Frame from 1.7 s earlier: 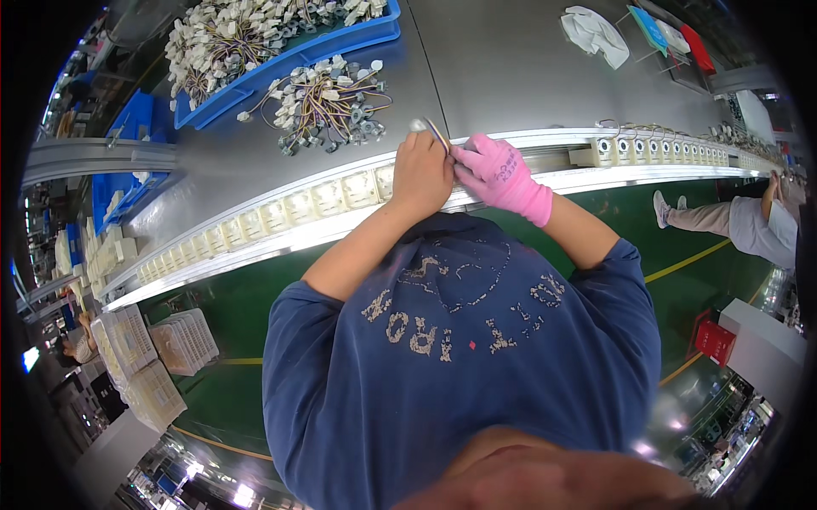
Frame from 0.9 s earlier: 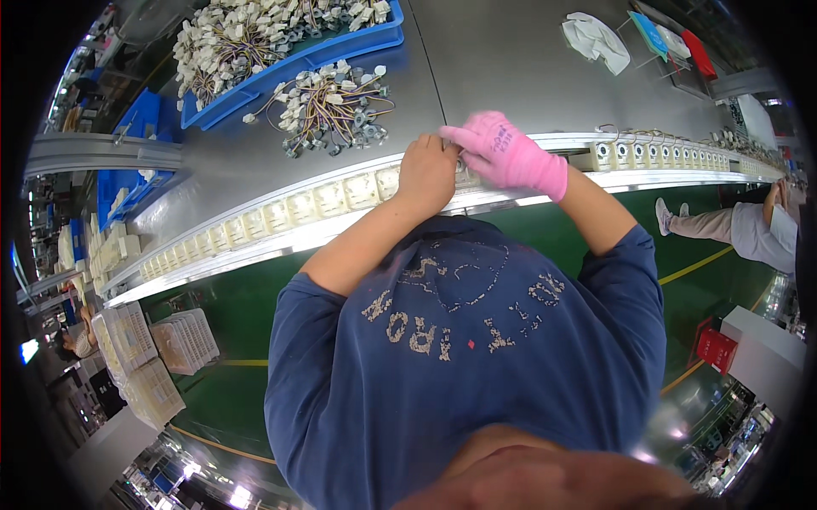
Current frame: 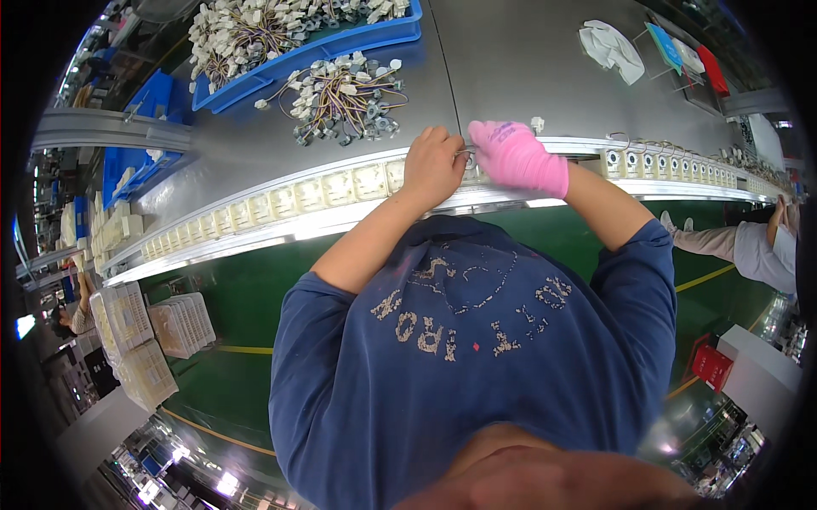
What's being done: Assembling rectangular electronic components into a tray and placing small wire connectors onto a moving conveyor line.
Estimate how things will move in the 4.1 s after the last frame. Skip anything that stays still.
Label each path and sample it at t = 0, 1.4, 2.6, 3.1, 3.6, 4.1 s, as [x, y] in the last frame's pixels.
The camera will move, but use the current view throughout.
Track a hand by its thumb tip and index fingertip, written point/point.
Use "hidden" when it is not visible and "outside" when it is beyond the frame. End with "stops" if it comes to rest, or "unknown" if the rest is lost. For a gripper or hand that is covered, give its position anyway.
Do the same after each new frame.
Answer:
wire connector with grey round cap: hidden [271, 80] [412, 123] [418, 152] [423, 156] hidden
left hand: [464, 156]/[460, 152] [273, 49]/[277, 71] [412, 103]/[436, 110] [429, 162]/[422, 161] [427, 167]/[428, 153] [432, 167]/[432, 159]
right hand: [483, 159]/[478, 144] [469, 118]/[468, 111] [419, 138]/[421, 111] [438, 176]/[445, 159] [437, 178]/[435, 161] [437, 162]/[424, 144]

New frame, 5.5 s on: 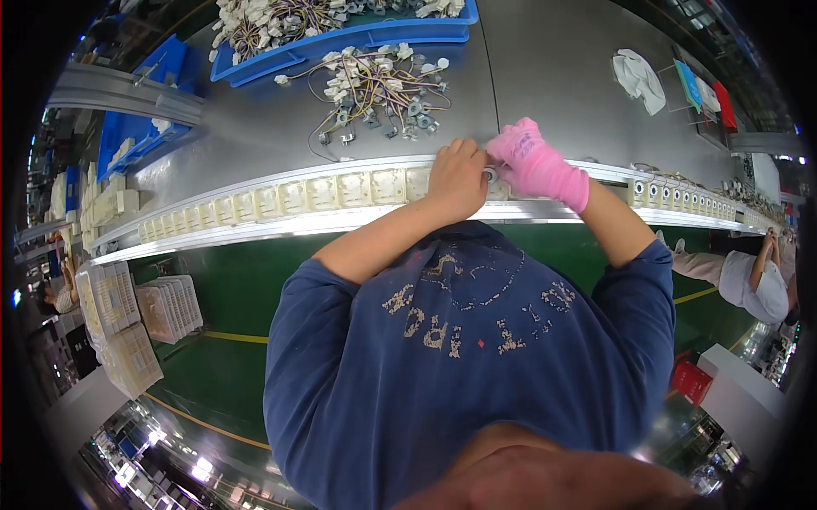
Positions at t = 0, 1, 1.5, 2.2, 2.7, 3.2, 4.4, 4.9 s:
wire connector with grey round cap: hidden [407, 83] [402, 41] [431, 12] [442, 109] [459, 131] [451, 164] [454, 157]
left hand: [482, 176]/[484, 165] [388, 53]/[387, 41] [417, 55]/[408, 40] [429, 58]/[410, 23] [428, 86]/[456, 99] [448, 110]/[445, 130] [447, 175]/[447, 164] [448, 175]/[450, 163]
right hand: [504, 167]/[504, 159] [417, 100]/[418, 96] [420, 29]/[416, 32] [447, 26]/[433, 32] [454, 131]/[461, 95] [459, 144]/[461, 125] [455, 187]/[457, 170] [465, 187]/[458, 169]

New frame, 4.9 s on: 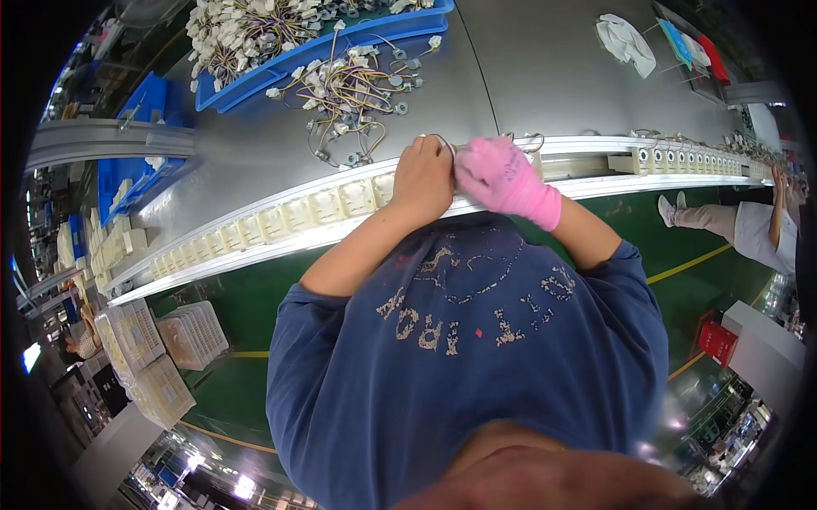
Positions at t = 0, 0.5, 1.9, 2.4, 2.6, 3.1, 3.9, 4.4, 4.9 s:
wire connector with grey round cap: [451, 152] [455, 167] stops
wire connector with grey round cap: hidden hidden [411, 77] [411, 77] [408, 74] [430, 93] [411, 169] stops
left hand: [448, 170]/[449, 158] [451, 167]/[448, 159] [455, 171]/[453, 159] [451, 164]/[448, 160] [446, 163]/[446, 159] [421, 94]/[432, 118] [419, 174]/[413, 169] stops
right hand: [467, 179]/[457, 163] [474, 170]/[465, 152] [477, 164]/[479, 155] [419, 78]/[422, 67] [410, 83]/[415, 71] [438, 101]/[442, 85] [430, 189]/[437, 170] [427, 186]/[422, 170] [437, 182]/[429, 168]

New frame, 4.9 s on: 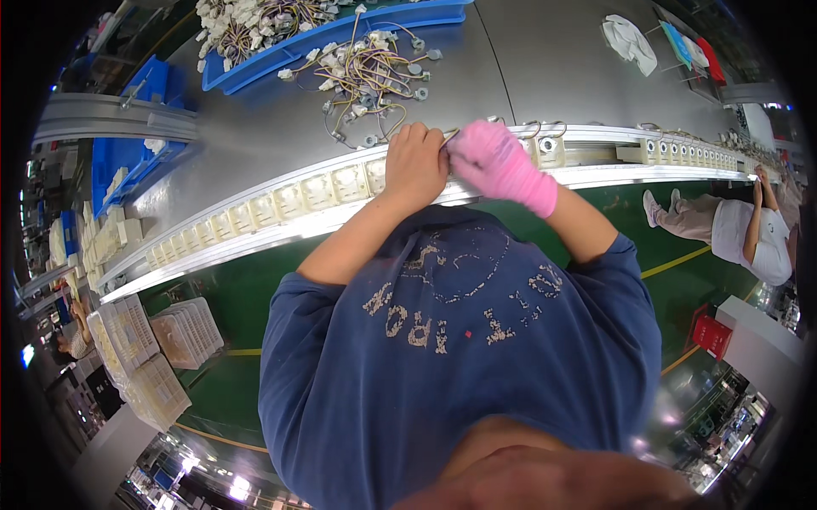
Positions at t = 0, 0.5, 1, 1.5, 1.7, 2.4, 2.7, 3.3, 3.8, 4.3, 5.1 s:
wire connector with grey round cap: hidden hidden hidden hidden hidden [394, 10] [368, 32] [384, 28] [405, 112] [412, 149] [414, 158]
left hand: [442, 154]/[440, 145] [446, 151]/[441, 144] [448, 150]/[445, 142] [445, 151]/[445, 146] [444, 156]/[442, 147] [408, 108]/[392, 78] [398, 50]/[387, 37] [399, 95]/[413, 140] [390, 89]/[415, 86] [409, 163]/[405, 158] [410, 160]/[407, 150]
right hand: [463, 162]/[456, 147] [469, 152]/[465, 142] [463, 153]/[461, 141] [471, 146]/[469, 138] [469, 148]/[470, 136] outside [377, 11]/[364, 20] [386, 41]/[391, 39] [400, 127]/[408, 113] [427, 174]/[429, 157] [419, 152]/[397, 130]

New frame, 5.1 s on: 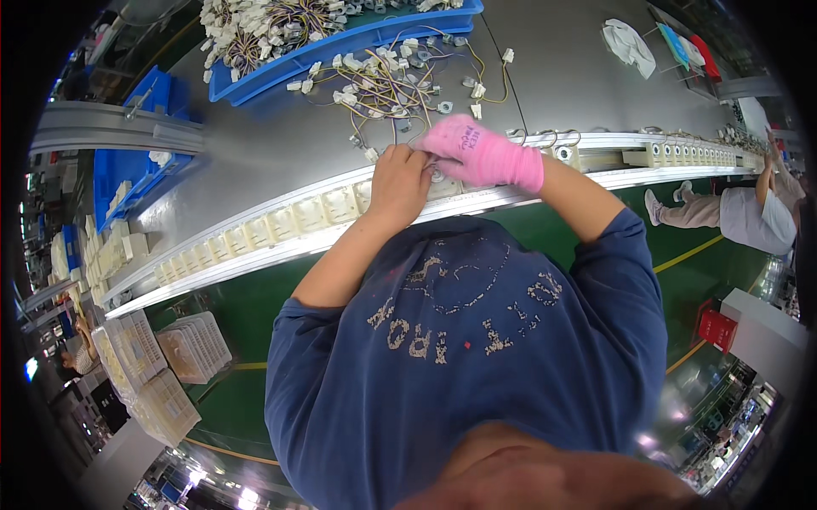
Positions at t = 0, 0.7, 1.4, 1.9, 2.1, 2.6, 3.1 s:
wire connector with grey round cap: [470, 82] [470, 82] [470, 82] [475, 77] [471, 59] [376, 64] [382, 141]
left hand: [428, 172]/[425, 162] [429, 169]/[426, 163] [432, 173]/[429, 165] [430, 174]/[427, 167] [426, 174]/[424, 164] [371, 111]/[388, 131] [375, 131]/[375, 146]
right hand: [440, 165]/[418, 143] [444, 169]/[440, 159] [452, 167]/[456, 159] [487, 93]/[485, 87] [453, 33]/[451, 35] [384, 57]/[374, 51] [378, 159]/[382, 144]

